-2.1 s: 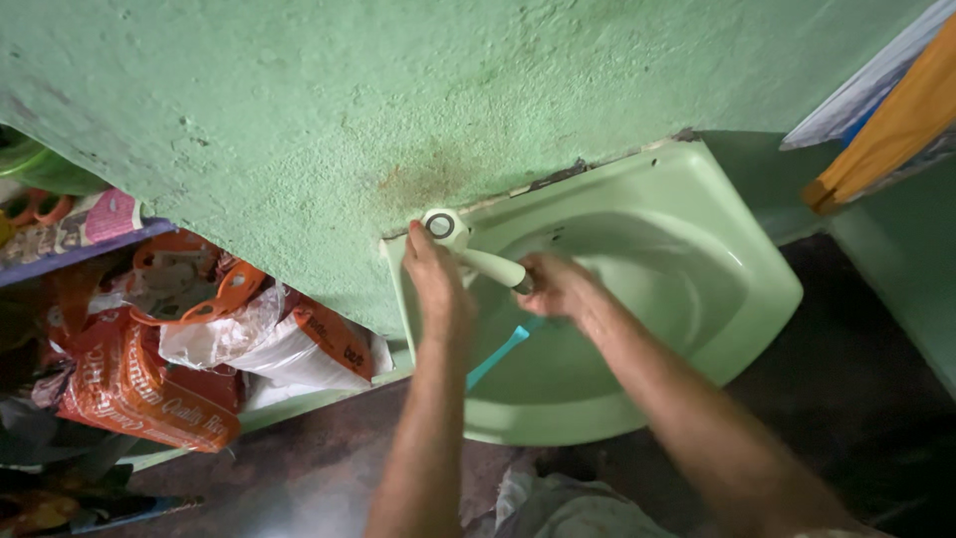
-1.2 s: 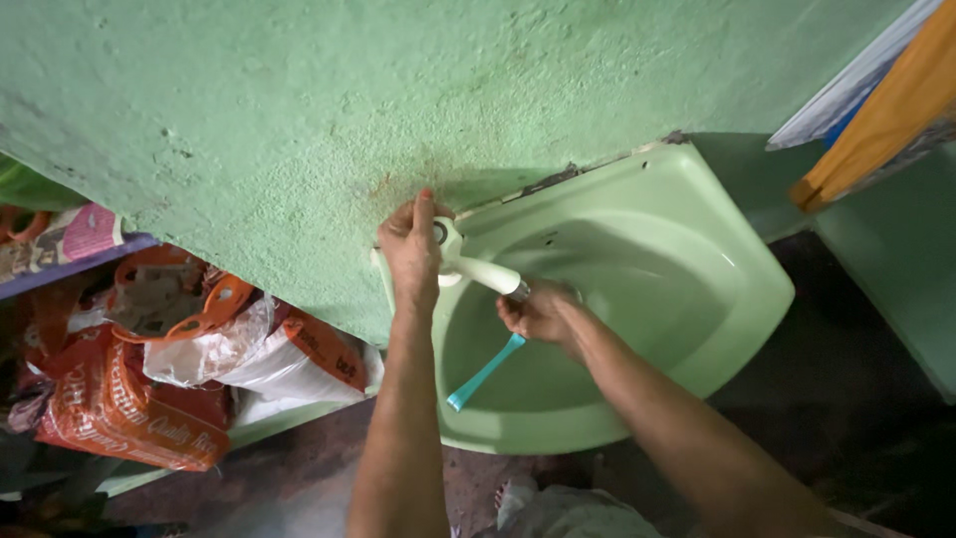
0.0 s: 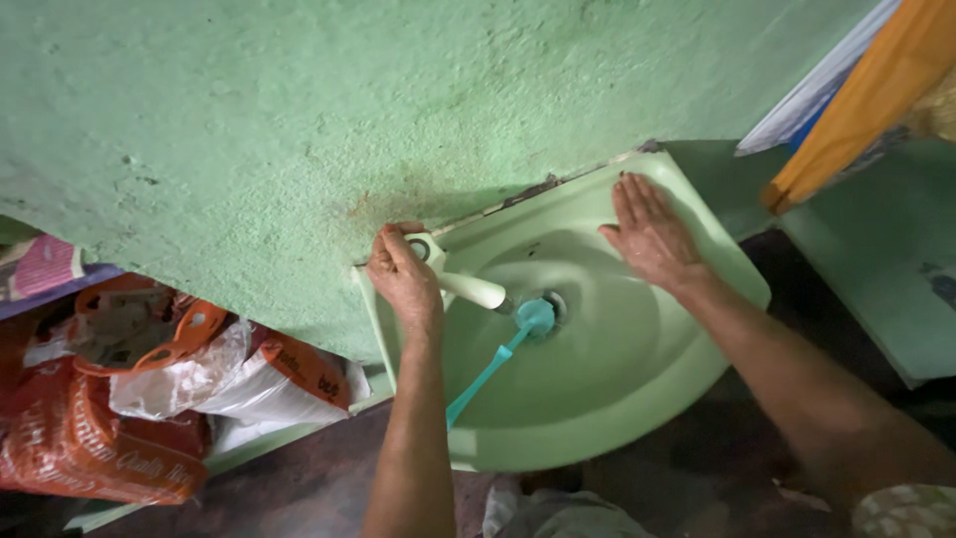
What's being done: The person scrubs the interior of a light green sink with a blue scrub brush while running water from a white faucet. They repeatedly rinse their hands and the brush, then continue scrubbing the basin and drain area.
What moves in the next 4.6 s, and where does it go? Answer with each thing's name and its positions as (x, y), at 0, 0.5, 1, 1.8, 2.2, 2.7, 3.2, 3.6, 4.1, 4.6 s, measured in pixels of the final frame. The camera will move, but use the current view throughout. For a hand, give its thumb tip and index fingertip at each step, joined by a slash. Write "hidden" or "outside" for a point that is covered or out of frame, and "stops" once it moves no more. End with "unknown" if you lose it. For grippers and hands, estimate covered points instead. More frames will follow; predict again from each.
left hand: (387, 229)/(418, 233) (392, 230)/(421, 233) (398, 228)/(422, 225) (383, 234)/(412, 229) (381, 233)/(410, 227) (381, 232)/(413, 225) (388, 233)/(417, 227) (387, 232)/(417, 226) (391, 232)/(418, 231) (369, 291)/(363, 270)
right hand: (595, 238)/(614, 189) (608, 226)/(640, 173) (529, 310)/(522, 318) (602, 228)/(598, 216) (576, 241)/(589, 184) (667, 247)/(676, 189) (657, 258)/(666, 203) (628, 375)/(653, 325) (668, 385)/(661, 343) (523, 333)/(528, 352)

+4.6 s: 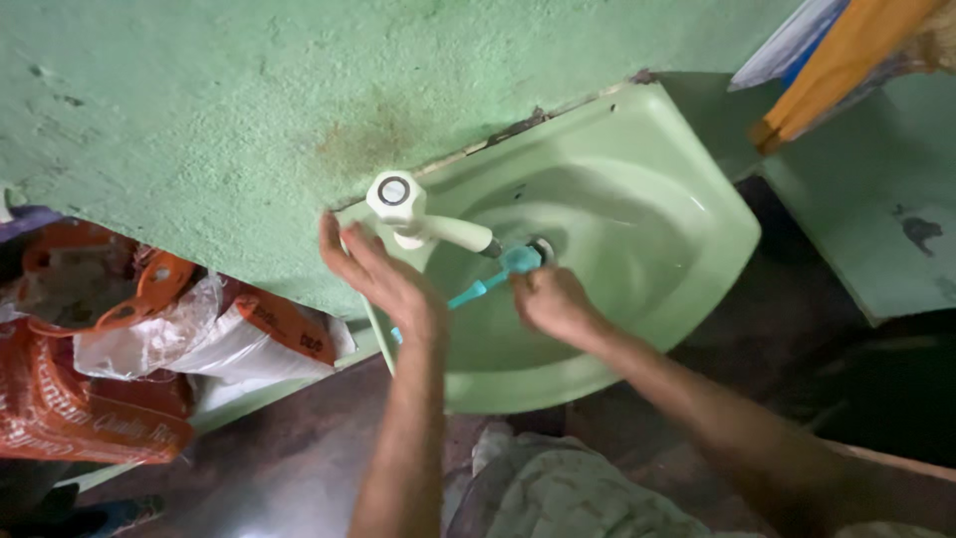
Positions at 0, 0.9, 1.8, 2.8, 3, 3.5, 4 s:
left hand: (345, 231)/(338, 210) (450, 256)/(468, 241) (495, 223)/(507, 242) (484, 248)/(480, 241) (460, 251)/(479, 240) (482, 251)/(491, 244) (565, 233)/(583, 232)
right hand: (510, 281)/(515, 301) (516, 187)/(521, 205) (555, 188)/(550, 196) (488, 246)/(494, 276) (512, 220)/(504, 249) (553, 230)/(547, 241) (561, 228)/(554, 236)

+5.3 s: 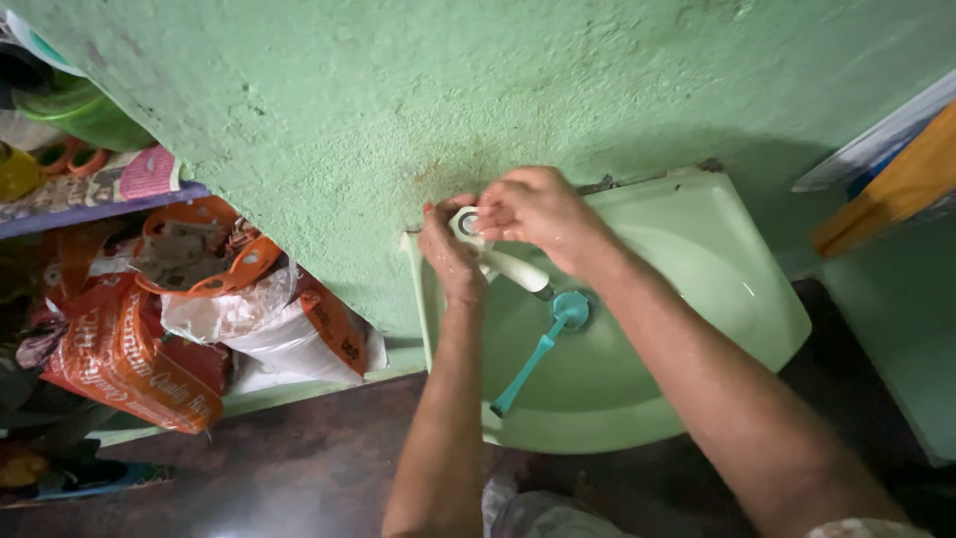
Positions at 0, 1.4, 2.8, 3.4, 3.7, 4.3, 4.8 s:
left hand: (434, 211)/(472, 206) (472, 204)/(480, 206) (495, 201)/(485, 215) (469, 190)/(484, 206) (482, 188)/(494, 217) (471, 203)/(481, 207) (472, 206)/(481, 215)
right hand: (498, 195)/(489, 208) (501, 192)/(488, 199) (556, 241)/(547, 248) (549, 244)/(543, 254) (531, 243)/(519, 224) (594, 255)/(614, 212) (647, 228)/(697, 204)

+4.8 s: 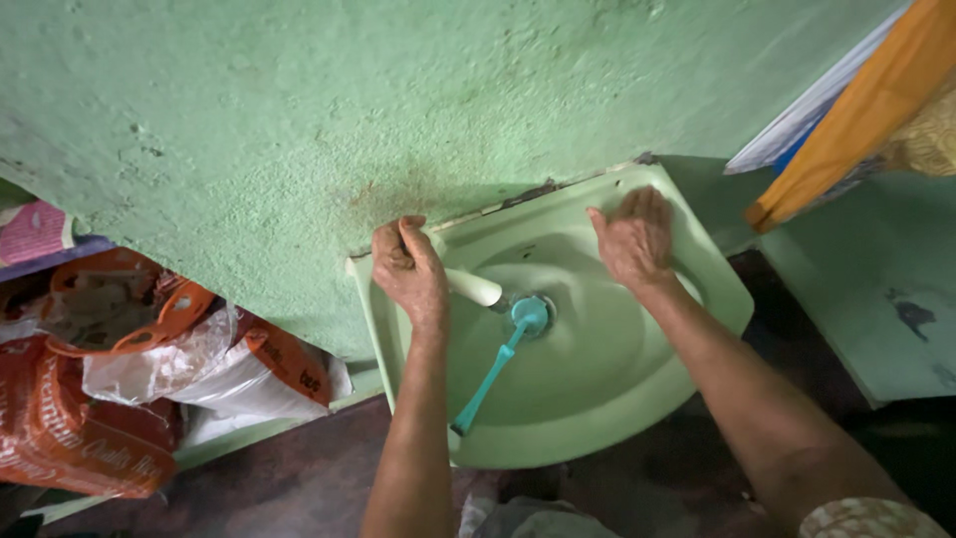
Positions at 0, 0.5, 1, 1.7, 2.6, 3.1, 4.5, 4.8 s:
blue scrub brush: (500, 360) (500, 360) (500, 360) (514, 366) (642, 320) (624, 314) (599, 298) (647, 266)
left hand: (406, 220)/(418, 227) (390, 252)/(401, 225) (362, 268)/(394, 241) (487, 363)/(430, 313) (489, 283)/(501, 278) (521, 285)/(522, 273) (464, 311)/(467, 295) (449, 311)/(455, 292)
right hand: (590, 214)/(634, 183) (554, 289)/(546, 282) (485, 289)/(497, 299) (509, 358)/(508, 354) (630, 317)/(630, 332) (631, 325)/(622, 310) (625, 327)/(632, 328) (493, 292)/(484, 296)

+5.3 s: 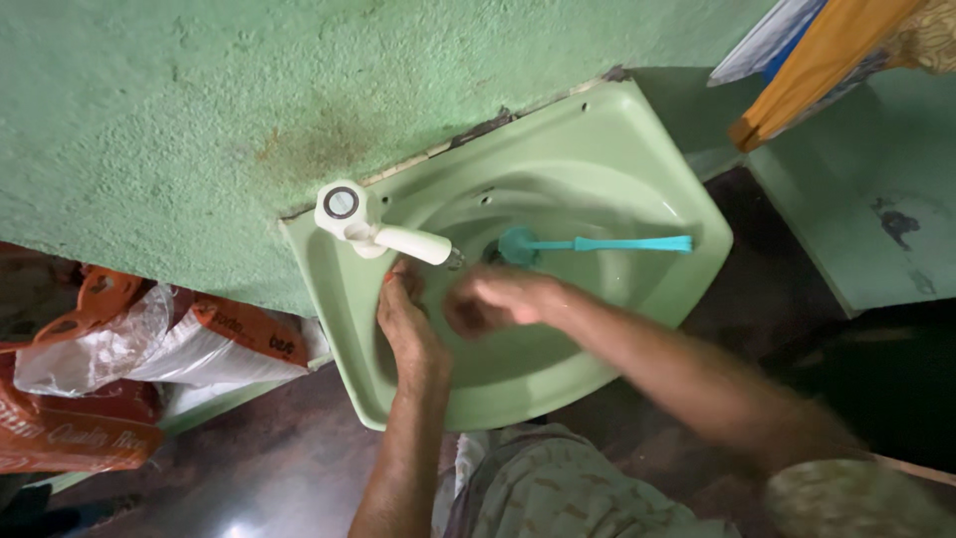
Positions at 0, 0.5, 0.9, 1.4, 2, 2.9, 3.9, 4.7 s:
blue scrub brush: (596, 244) (596, 244) (596, 244) (596, 244) (596, 244) (596, 244) (569, 264) (523, 338)
left hand: (392, 280)/(409, 260) (435, 267)/(453, 254) (396, 286)/(427, 261) (439, 250)/(449, 240) (426, 254)/(446, 259) (432, 241)/(443, 238) (491, 282)/(503, 266) (369, 179)/(362, 190)
right hand: (455, 297)/(459, 313) (529, 252)/(541, 267) (445, 242)/(433, 250) (513, 170)/(518, 179) (500, 235)/(498, 245) (492, 259)/(511, 277) (616, 261)/(594, 242) (598, 320)/(557, 280)

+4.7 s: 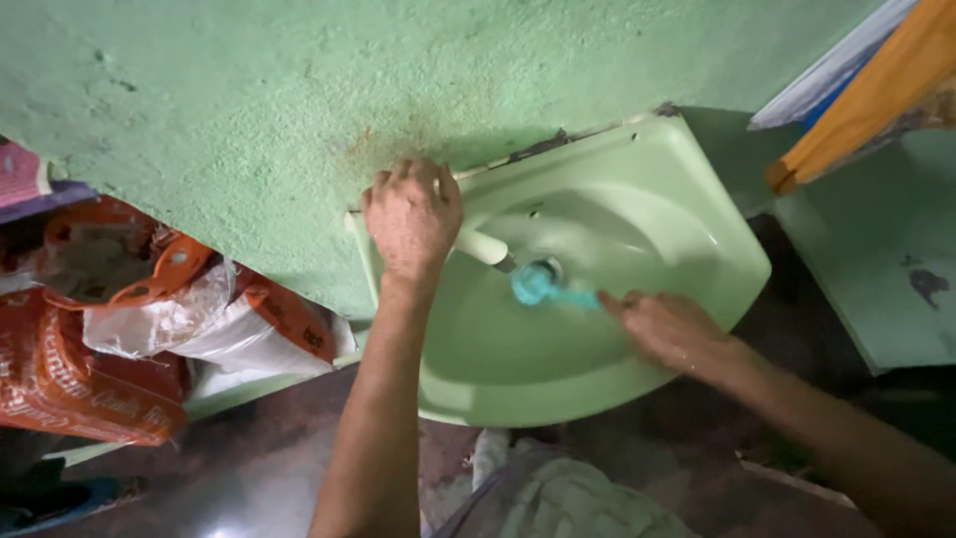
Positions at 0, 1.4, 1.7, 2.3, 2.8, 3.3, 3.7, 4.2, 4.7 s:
blue scrub brush: (597, 302) (578, 282) (585, 282) (597, 269) (606, 283) (587, 269) (576, 209) (594, 217) (594, 217)
right hand: (633, 320)/(595, 280) (623, 314)/(594, 275) (638, 310)/(603, 271) (645, 304)/(606, 262) (644, 295)/(607, 271) (627, 263)/(592, 253) (600, 201)/(575, 192) (500, 253)/(492, 262) (465, 273)/(467, 287)

